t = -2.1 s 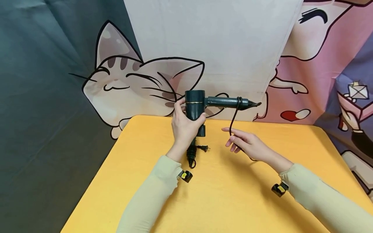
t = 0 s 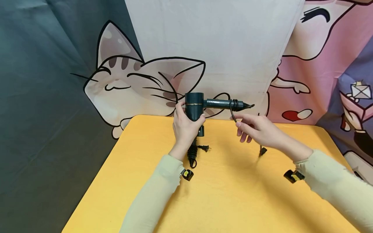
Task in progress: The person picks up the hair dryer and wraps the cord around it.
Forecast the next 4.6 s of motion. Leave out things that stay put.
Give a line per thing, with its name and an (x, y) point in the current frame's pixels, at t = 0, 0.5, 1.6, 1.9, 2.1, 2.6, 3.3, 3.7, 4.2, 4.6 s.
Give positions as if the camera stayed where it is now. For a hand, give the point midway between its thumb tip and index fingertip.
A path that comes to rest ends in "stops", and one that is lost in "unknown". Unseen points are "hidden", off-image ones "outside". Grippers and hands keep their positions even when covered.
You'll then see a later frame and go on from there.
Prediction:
dark green hair dryer with cord: (205, 104) (204, 100) (210, 105) (212, 108) (213, 111) (214, 112) (210, 103) stops
left hand: (193, 108) (192, 104) (197, 109) (200, 112) (200, 113) (202, 113) (198, 105) stops
right hand: (233, 121) (232, 133) (238, 128) (245, 121) (249, 114) (247, 109) (235, 116) (228, 128) (229, 133) (236, 128)

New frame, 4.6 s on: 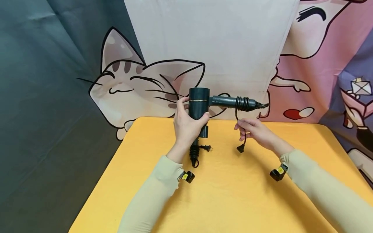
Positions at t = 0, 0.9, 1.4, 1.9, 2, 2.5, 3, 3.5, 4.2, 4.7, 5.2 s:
dark green hair dryer with cord: (210, 101) (216, 114) (212, 112) (210, 106) (210, 105) (212, 105) (214, 112) (220, 117) (218, 117) stops
left hand: (198, 105) (204, 116) (201, 115) (198, 109) (198, 108) (200, 109) (202, 114) (208, 118) stops
right hand: (237, 126) (246, 110) (236, 114) (229, 118) (228, 120) (225, 129) (235, 131) (244, 122) (237, 120) (235, 125) (232, 128)

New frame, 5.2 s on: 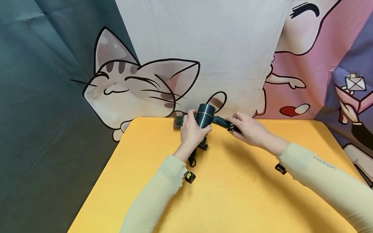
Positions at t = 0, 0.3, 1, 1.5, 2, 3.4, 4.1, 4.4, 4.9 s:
dark green hair dryer with cord: (213, 119) (213, 118) (214, 120) (215, 121) (216, 125) (226, 129) (226, 131) (228, 130) (230, 131)
left hand: (203, 118) (203, 117) (204, 118) (206, 119) (208, 115) (201, 115) (198, 126) (196, 133) (193, 136)
right hand: (228, 126) (228, 127) (230, 127) (231, 129) (233, 134) (233, 141) stops

